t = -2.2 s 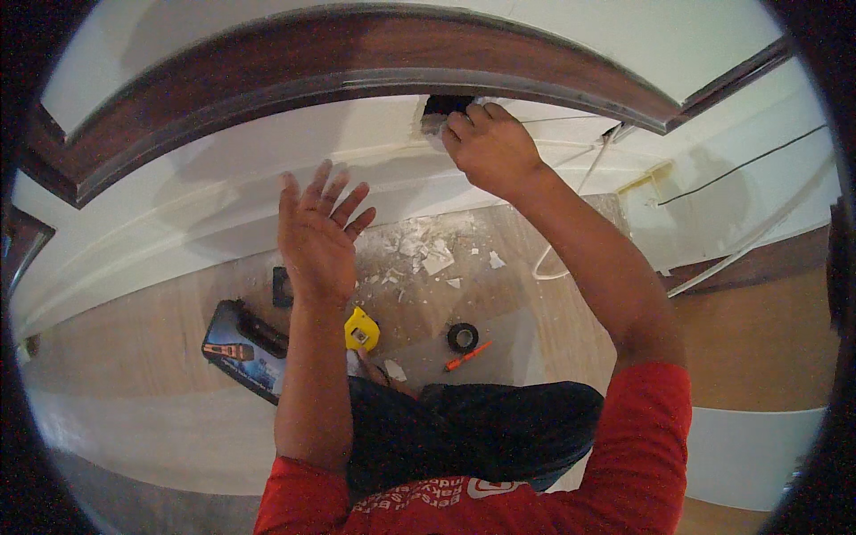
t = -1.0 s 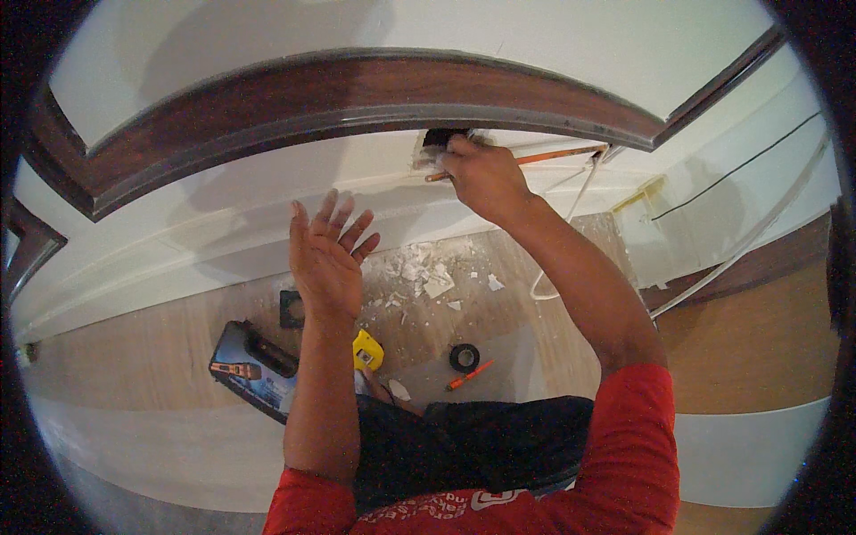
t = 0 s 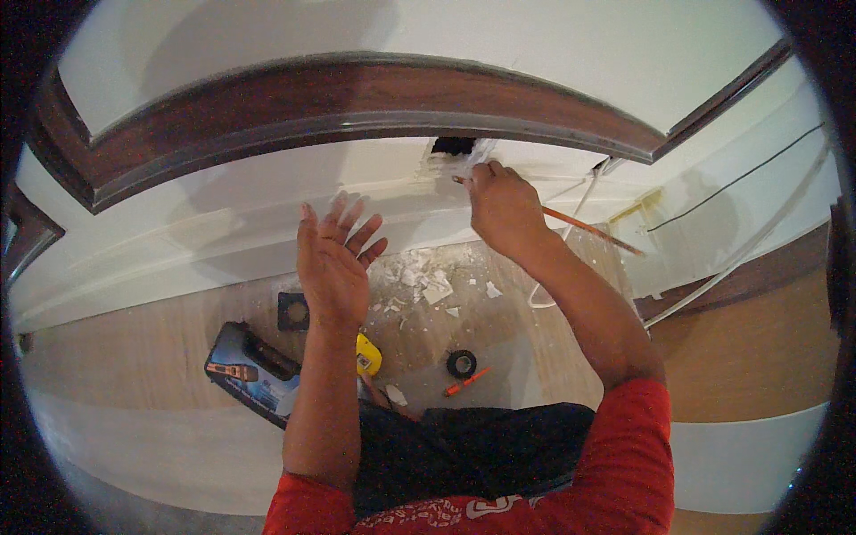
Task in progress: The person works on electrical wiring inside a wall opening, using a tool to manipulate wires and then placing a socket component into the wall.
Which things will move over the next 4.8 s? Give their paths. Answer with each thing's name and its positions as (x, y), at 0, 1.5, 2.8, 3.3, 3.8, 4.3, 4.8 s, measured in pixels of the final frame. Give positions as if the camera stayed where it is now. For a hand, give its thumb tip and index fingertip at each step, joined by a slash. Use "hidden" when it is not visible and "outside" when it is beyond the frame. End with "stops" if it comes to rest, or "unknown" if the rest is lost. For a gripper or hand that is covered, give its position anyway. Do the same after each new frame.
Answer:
orange hacksaw blade: (551, 213) (517, 257) (493, 275) (455, 158) (437, 161) (434, 158) (432, 277)
left hand: (300, 214)/(347, 198) (302, 211)/(347, 198) (317, 216)/(358, 201) (303, 213)/(346, 200) (304, 207)/(349, 196) (312, 205)/(356, 197) (306, 209)/(355, 198)
right hand: (469, 187)/(480, 177) (449, 171)/(452, 189) (452, 176)/(459, 184) (432, 167)/(441, 156) (425, 168)/(430, 163) (421, 165)/(427, 165) (454, 178)/(438, 186)

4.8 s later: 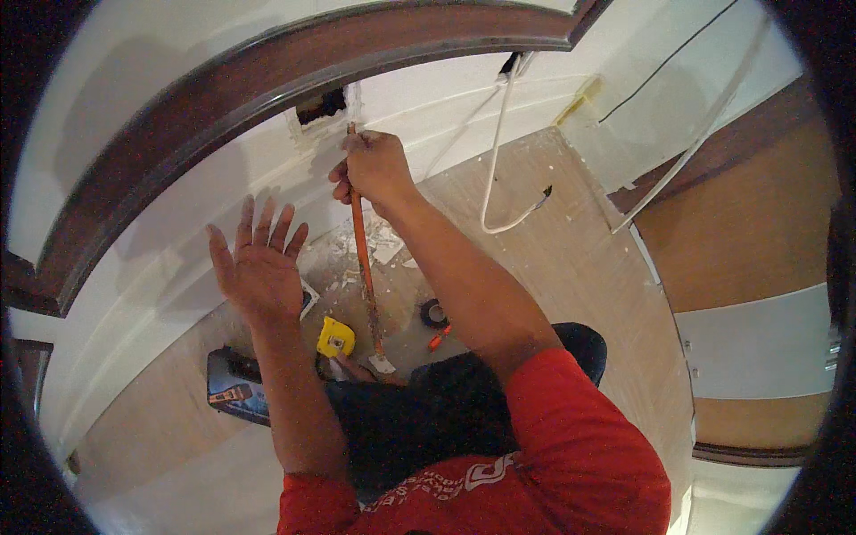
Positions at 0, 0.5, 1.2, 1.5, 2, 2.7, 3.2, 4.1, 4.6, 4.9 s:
orange hacksaw blade: (361, 243) (340, 231) (351, 239) (374, 237) (369, 236) (370, 234) (379, 233) (365, 230) stops
left hand: (210, 231)/(256, 199) (202, 235)/(251, 200) (195, 239)/(243, 202) (200, 235)/(246, 200) (205, 233)/(252, 197) (214, 224)/(262, 192) (198, 242)/(244, 206) (244, 222)/(260, 195) (249, 230)/(268, 206) (258, 223)/(280, 204)
right hand: (347, 139)/(336, 153) (317, 155)/(322, 168) (322, 150)/(315, 161) (336, 146)/(327, 161) (344, 150)/(339, 155) (331, 155)/(331, 164) (325, 155)/(321, 162) (309, 143)/(323, 137) (302, 154)/(315, 152) (307, 153)/(319, 146)

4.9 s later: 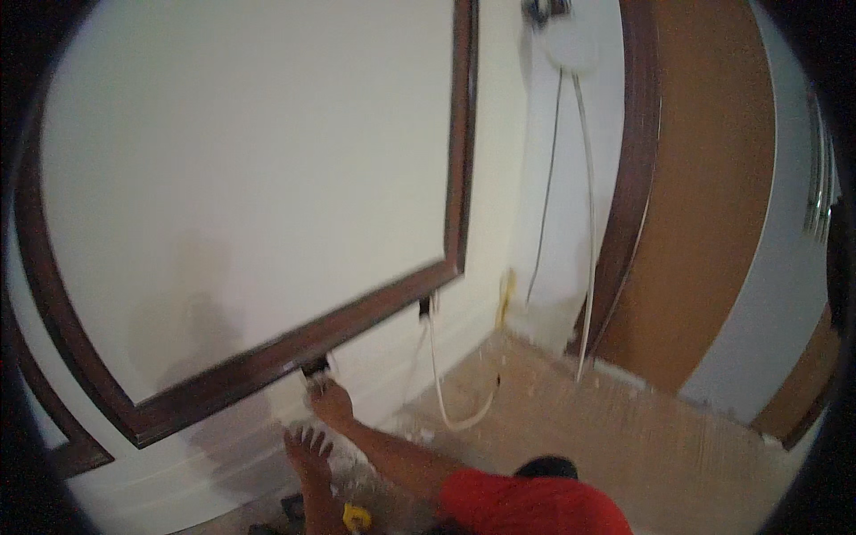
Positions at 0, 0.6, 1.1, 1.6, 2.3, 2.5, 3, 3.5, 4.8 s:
orange hacksaw blade: (356, 438) (359, 435) (361, 442) (363, 450) (352, 446) (338, 451) (336, 458) (351, 457) (360, 451)
left hand: (284, 435)/(298, 427) (287, 435)/(300, 433) (275, 438)/(294, 431) (289, 432)/(306, 428) (268, 432)/(292, 423) stops
right hand: (310, 392)/(317, 388) (308, 389)/(314, 387) (304, 412)/(310, 407) (330, 396)/(330, 406) (329, 392)/(322, 397) (315, 390)/(312, 394) (314, 403)/(310, 401) (312, 413)/(308, 409) (317, 406)/(312, 409)

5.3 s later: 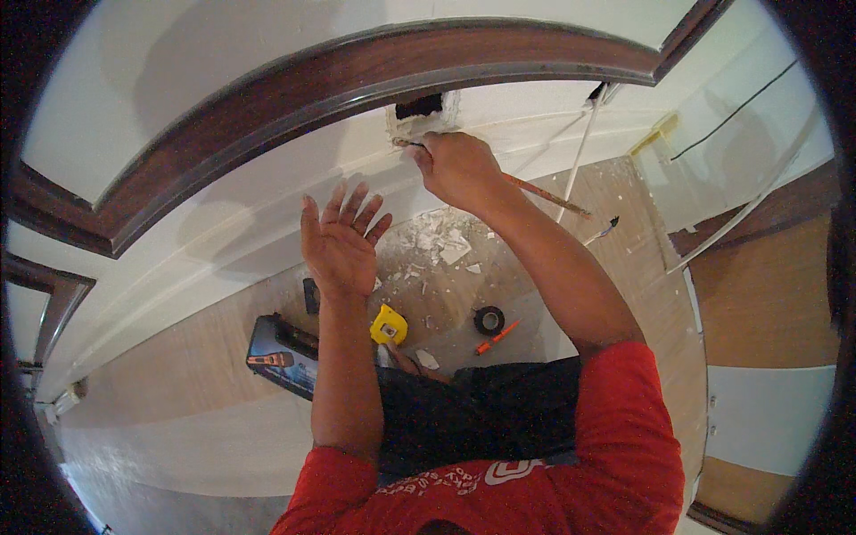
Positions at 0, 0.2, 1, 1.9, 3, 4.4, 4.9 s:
orange hacksaw blade: (510, 179) (509, 170) (521, 168) (516, 172) (526, 114) (493, 161) (433, 152)
left hand: (303, 203)/(347, 185) (303, 204)/(347, 186) (305, 203)/(350, 181) (323, 207)/(365, 187) (309, 201)/(353, 180) stops
right hand: (415, 154)/(433, 155) (414, 152)/(427, 153) (427, 149)/(436, 150) (417, 152)/(430, 154) (452, 135)/(438, 123) (405, 150)/(407, 137) (408, 133)/(418, 141)

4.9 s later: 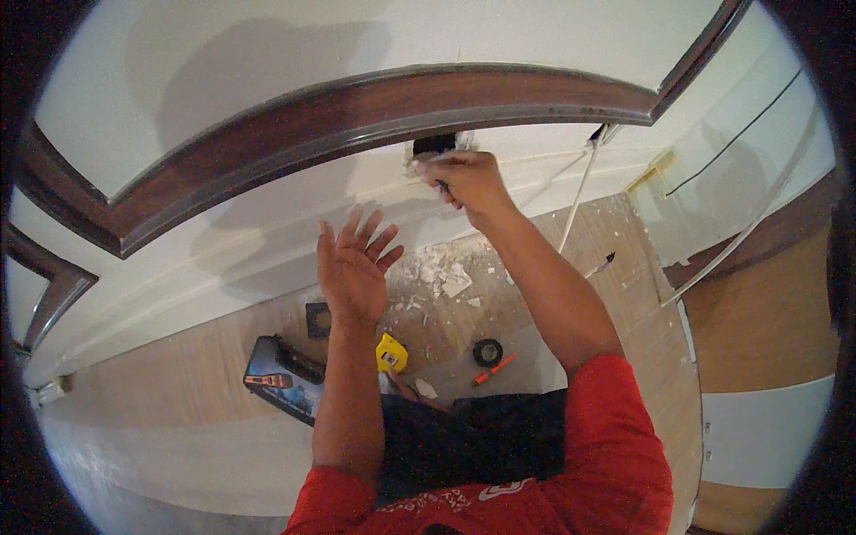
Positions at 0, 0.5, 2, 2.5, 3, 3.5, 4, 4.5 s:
orange hacksaw blade: (444, 187) (432, 236) (405, 146) hidden hidden hidden (438, 272) (406, 254)
left hand: (319, 228)/(363, 208) (338, 228)/(366, 216) (375, 229)/(360, 222) stops
right hand: (421, 167)/(430, 175) (436, 243)/(438, 240) (406, 163)/(414, 161) (405, 181)/(414, 177) (412, 183)/(417, 180) (406, 183)/(411, 177) (404, 177)/(413, 174) (409, 175)/(408, 186)

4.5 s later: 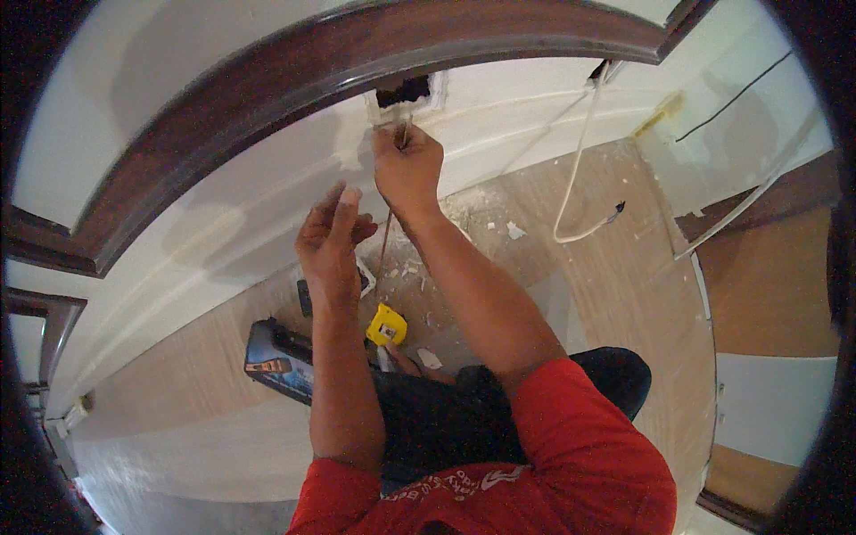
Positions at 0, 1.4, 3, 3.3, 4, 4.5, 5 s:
orange hacksaw blade: (389, 221) (402, 225) (506, 242) (452, 93) (486, 232) stops
left hand: (347, 198)/(344, 187) (343, 200)/(351, 191) (344, 200)/(356, 192) (344, 201)/(355, 190) (350, 200)/(363, 191) (361, 198)/(371, 192) (360, 197)/(371, 193)
right hand: (384, 132)/(384, 144) (381, 129)/(382, 141) (450, 112)/(463, 115) (448, 109)/(462, 114) (445, 94)/(460, 103) (443, 98)/(457, 103) (444, 108)/(457, 117)

